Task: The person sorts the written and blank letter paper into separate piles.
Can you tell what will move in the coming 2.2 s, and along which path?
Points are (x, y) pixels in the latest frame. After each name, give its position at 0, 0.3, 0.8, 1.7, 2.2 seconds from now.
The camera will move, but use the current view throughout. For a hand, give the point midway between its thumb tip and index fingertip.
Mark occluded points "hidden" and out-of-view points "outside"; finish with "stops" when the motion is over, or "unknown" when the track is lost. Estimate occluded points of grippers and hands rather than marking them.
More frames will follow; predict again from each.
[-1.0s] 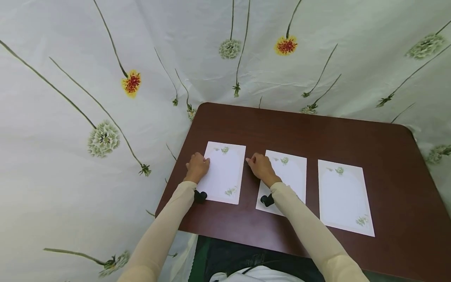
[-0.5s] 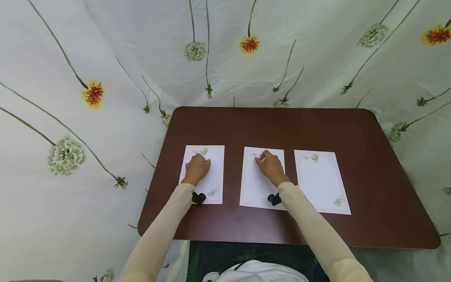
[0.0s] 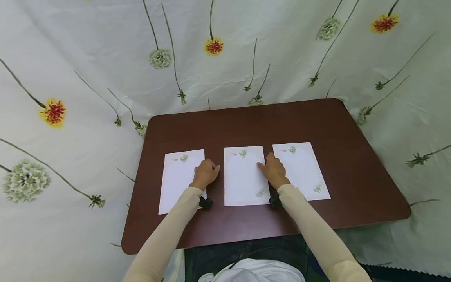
left hand: (208, 170) (215, 171) (217, 172) (217, 170) (217, 168)

